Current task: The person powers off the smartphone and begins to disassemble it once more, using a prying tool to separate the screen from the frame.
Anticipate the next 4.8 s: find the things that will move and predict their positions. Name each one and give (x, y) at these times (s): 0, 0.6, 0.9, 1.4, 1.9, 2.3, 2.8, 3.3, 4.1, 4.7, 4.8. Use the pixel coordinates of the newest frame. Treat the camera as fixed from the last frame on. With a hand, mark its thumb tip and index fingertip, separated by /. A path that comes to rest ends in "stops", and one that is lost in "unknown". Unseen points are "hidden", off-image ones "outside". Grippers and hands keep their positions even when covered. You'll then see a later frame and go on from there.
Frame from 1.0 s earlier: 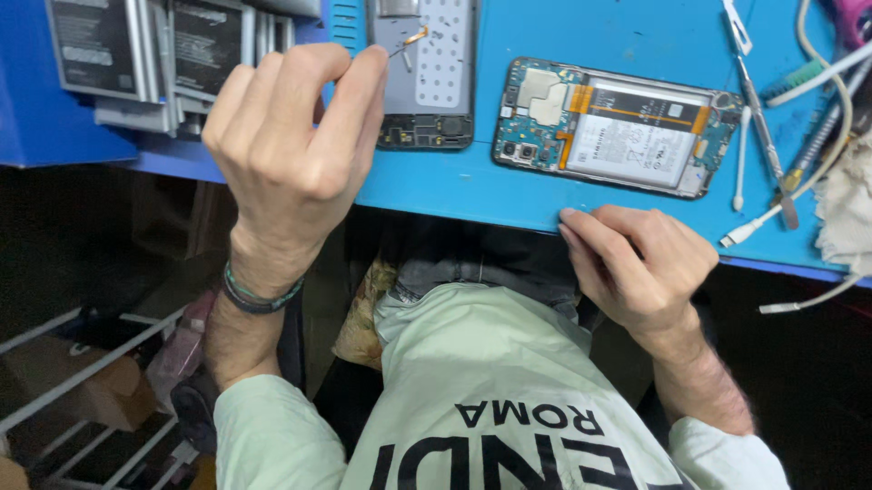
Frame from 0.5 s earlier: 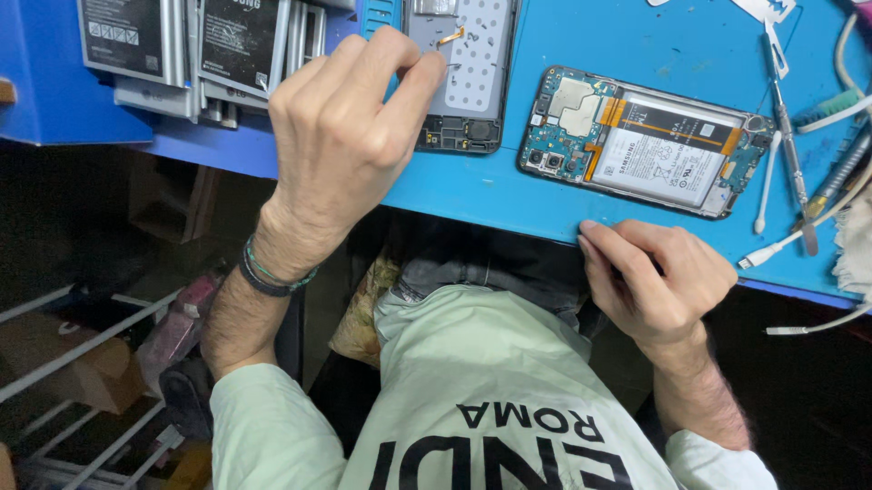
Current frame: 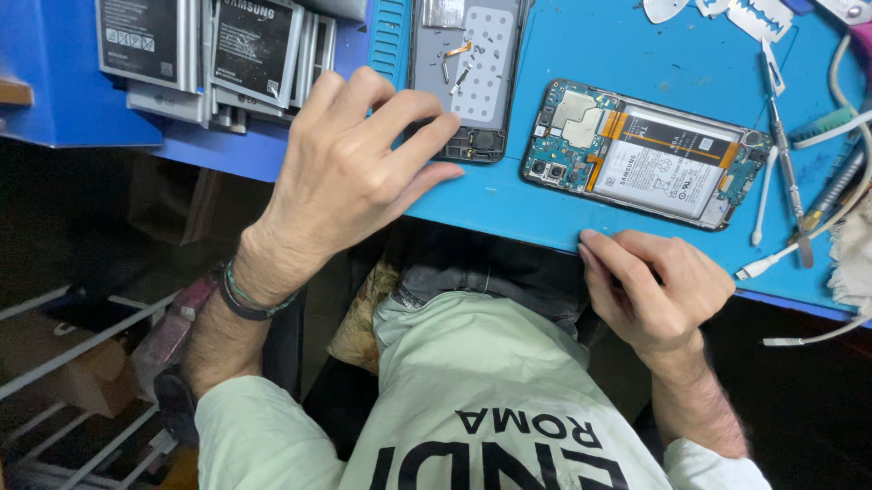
black phone midframe: (463, 54) (464, 48) (512, 52) (748, 18) outside (496, 121) (499, 144) (499, 130) (540, 169) (533, 185) (535, 182)
left hand: (473, 173)/(445, 127) (470, 165)/(434, 131) (514, 204)/(465, 158) (653, 191)/(647, 30) (790, 34)/outside (710, 163)/outside (682, 167)/outside (710, 141)/outside (698, 175)/outside (700, 201)/outside (700, 198)/(696, 0)
right hand: (589, 247)/(591, 243) (590, 248)/(591, 243) (611, 232)/(621, 214) (715, 154)/(708, 119) (729, 80)/(690, 70) (680, 144)/(666, 87) (685, 132)/(661, 92) (683, 116)/(658, 75) (673, 98)/(663, 76) (659, 118)/(646, 92) (674, 114)/(658, 83)

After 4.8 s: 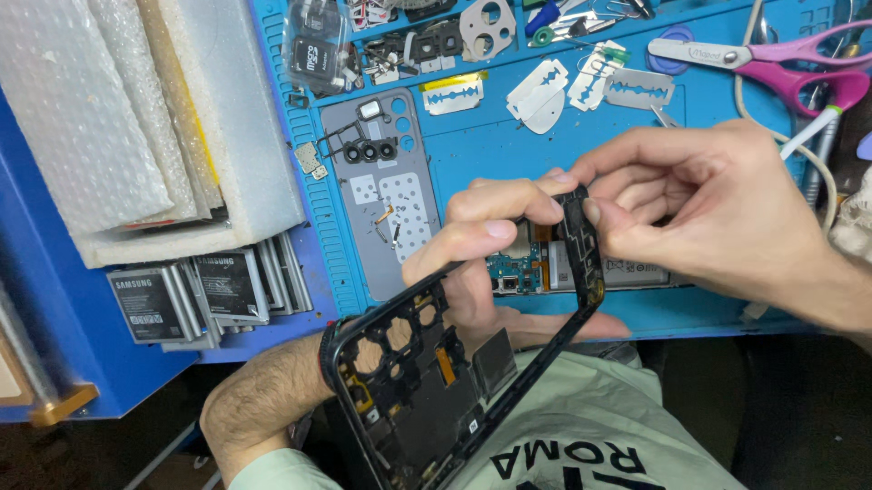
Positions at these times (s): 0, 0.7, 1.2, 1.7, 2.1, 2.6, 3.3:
black phone midframe: (470, 358) (412, 255) (421, 213) (405, 203) (383, 251) (379, 174) (386, 154)
left hand: (619, 340)/(511, 239) (560, 379)/(437, 156) (523, 370)/(454, 138) (519, 391)/(468, 124) (540, 409)/(505, 137) (522, 317)/(469, 64) (341, 163)/(450, 67)
right hand: (598, 213)/(571, 191) (620, 221)/(586, 175) (621, 222)/(592, 180) (622, 237)/(603, 200) (631, 239)/(621, 194) (600, 261)/(589, 220) (789, 192)/(814, 164)

